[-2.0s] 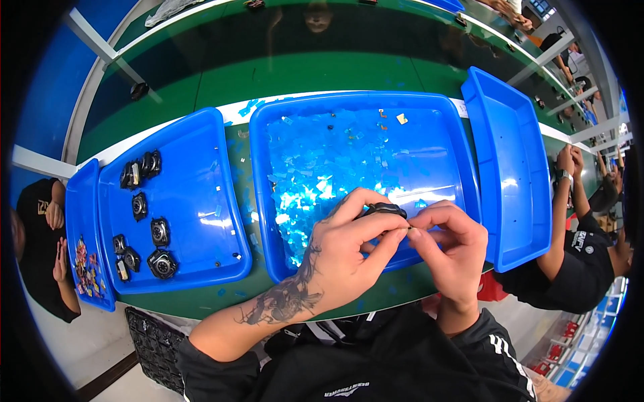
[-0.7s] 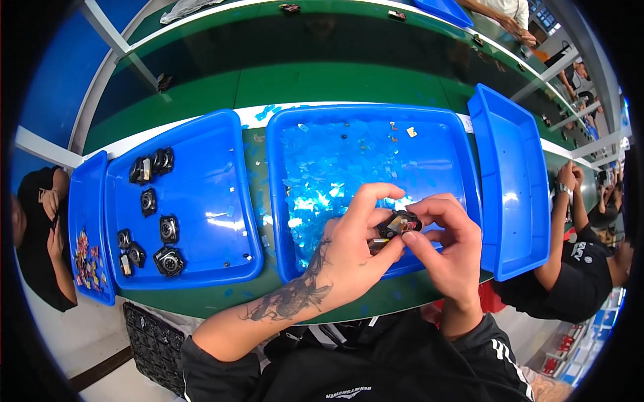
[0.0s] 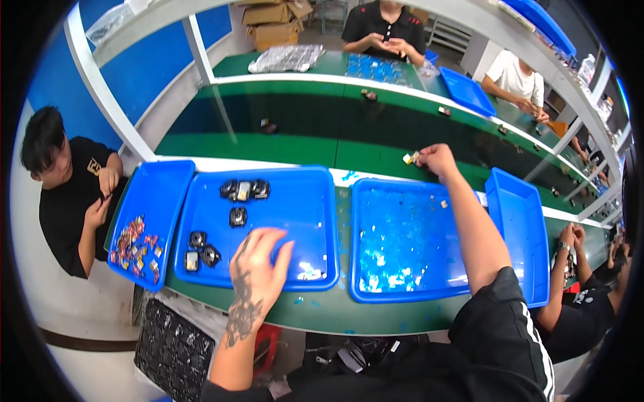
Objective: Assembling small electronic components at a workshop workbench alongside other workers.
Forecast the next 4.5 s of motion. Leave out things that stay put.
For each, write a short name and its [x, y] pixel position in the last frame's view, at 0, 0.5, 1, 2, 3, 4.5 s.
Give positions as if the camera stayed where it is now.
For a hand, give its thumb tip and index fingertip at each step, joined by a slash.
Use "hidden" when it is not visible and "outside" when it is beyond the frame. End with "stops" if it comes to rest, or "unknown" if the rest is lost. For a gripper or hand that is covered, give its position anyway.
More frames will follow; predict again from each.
black watch case with circuit board: [414, 158] [475, 176] stops
black watch case with circuit board: hidden hidden outside [416, 255] [410, 263] [411, 251]
left hand: [294, 246]/[288, 237] [302, 273]/[302, 261] [297, 268]/[297, 254] [416, 273]/[406, 222] [421, 274]/[425, 264] [429, 261]/[431, 252]
right hand: [419, 161]/[420, 156] outside outside [414, 274]/[435, 244] [430, 270]/[435, 263] [505, 225]/[507, 227]

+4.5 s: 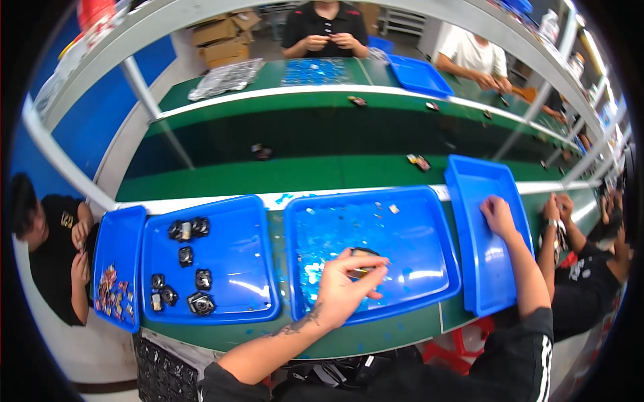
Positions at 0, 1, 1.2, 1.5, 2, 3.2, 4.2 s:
black watch case with circuit board: [362, 262] [389, 269] [387, 271] [377, 268] [379, 270] stops
left hand: [385, 271]/[387, 260] [394, 281]/[401, 266] [395, 282]/[402, 269] [393, 277]/[398, 263] [390, 278]/[395, 264] [393, 285]/[398, 273] [387, 283]/[378, 233]
right hand: [484, 206]/[487, 208] [409, 269]/[411, 264] [410, 268]/[411, 264] [415, 272]/[417, 268] [402, 272]/[406, 271] [401, 274]/[402, 269] [394, 277]/[401, 257]

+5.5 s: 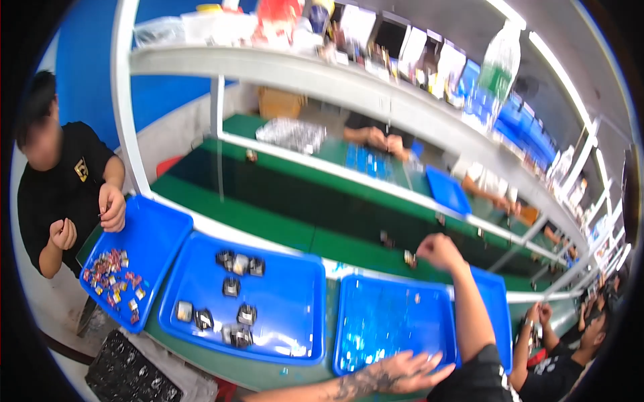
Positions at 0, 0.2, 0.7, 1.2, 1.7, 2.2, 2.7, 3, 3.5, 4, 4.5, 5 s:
black watch case with circuit board: hidden hidden [400, 66] [428, 312] [407, 339] [398, 347] [383, 339] [385, 340] [381, 340] [399, 341] stops
left hand: [424, 373]/[447, 367] [414, 376]/[426, 370] [410, 370]/[424, 359] [392, 311]/[406, 288] [413, 347]/[410, 315] [407, 349]/[411, 331] [400, 347]/[406, 339] [401, 347]/[405, 338] [397, 345]/[400, 337] [411, 345]/[416, 335] stops
right hand: [421, 256]/[425, 250] [426, 178]/[428, 180] [410, 77]/[407, 66] [430, 321]/[442, 301] [433, 341]/[439, 330] [414, 342]/[420, 337] [448, 349]/[452, 340] [487, 361]/[490, 358] [482, 357]/[483, 357] [420, 343]/[426, 340] stops

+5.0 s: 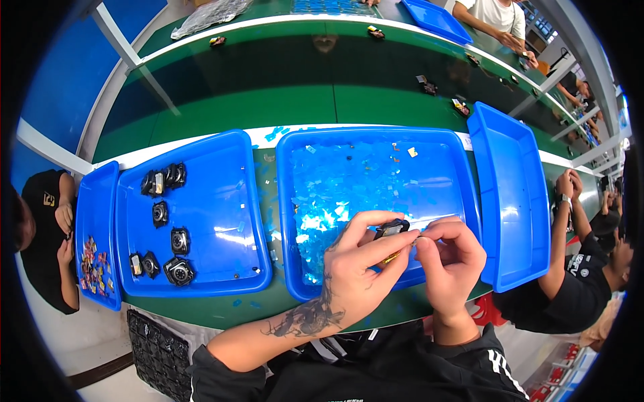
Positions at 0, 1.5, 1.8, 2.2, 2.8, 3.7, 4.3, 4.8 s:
black watch case with circuit board: [390, 235] [378, 223] [377, 86] [447, 104] stops
left hand: [401, 247]/[413, 229] [398, 233]/[352, 158] [395, 214]/[326, 153] [405, 244]/[414, 211] [410, 240]/[424, 209] [403, 222]/[424, 209] [398, 226]/[411, 212] [404, 232]/[410, 208]
right hand: [417, 239]/[428, 235] [398, 214]/[395, 188] [385, 88]/[384, 80] [361, 55]/[364, 52] unknown

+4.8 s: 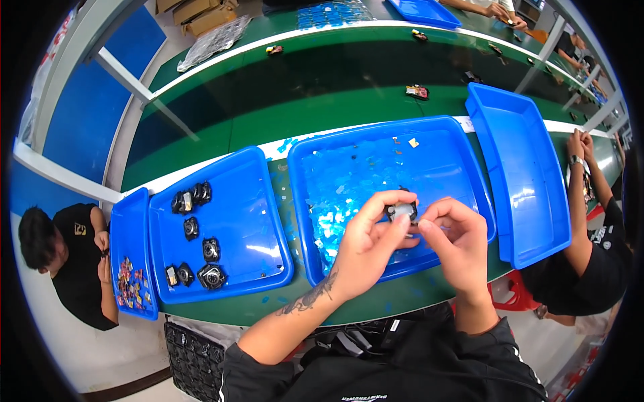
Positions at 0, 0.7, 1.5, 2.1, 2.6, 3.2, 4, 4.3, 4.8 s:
black watch case with circuit board: [401, 210] [385, 218] [397, 219] [405, 220] [409, 212] [413, 214] [409, 221] stops
left hand: [404, 219]/[408, 196] [393, 226]/[397, 215] [407, 230]/[414, 218] [412, 237]/[418, 217] [412, 230]/[417, 210] [416, 229]/[422, 214] [416, 238]/[421, 218] [413, 234]/[419, 214] [416, 238]/[422, 217]
right hand: [420, 224]/[423, 219] [541, 187]/[540, 179] [438, 234]/[442, 228] [425, 231]/[430, 224] [431, 227]/[436, 223] stops

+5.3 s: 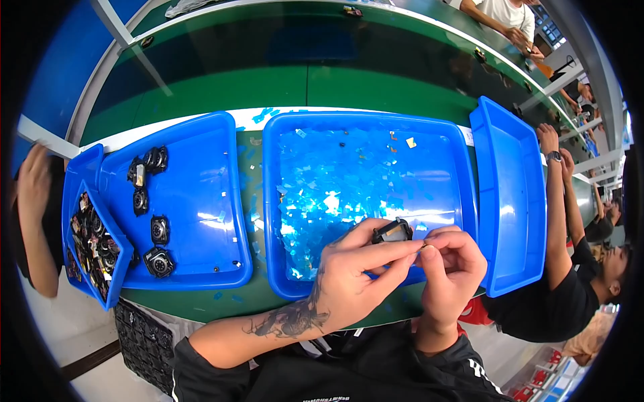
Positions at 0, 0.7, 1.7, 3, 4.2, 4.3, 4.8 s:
black watch case with circuit board: [392, 233] [384, 231] [393, 173] [418, 87] stops
black watch case with circuit board: hidden hidden hidden hidden [241, 145] [264, 176] [384, 199]
left hand: [406, 259]/[417, 238] [401, 252]/[412, 232] [361, 211]/[346, 152] unknown
right hand: [422, 248]/[431, 241] [417, 251]/[424, 221] [406, 170]/[415, 122] unknown

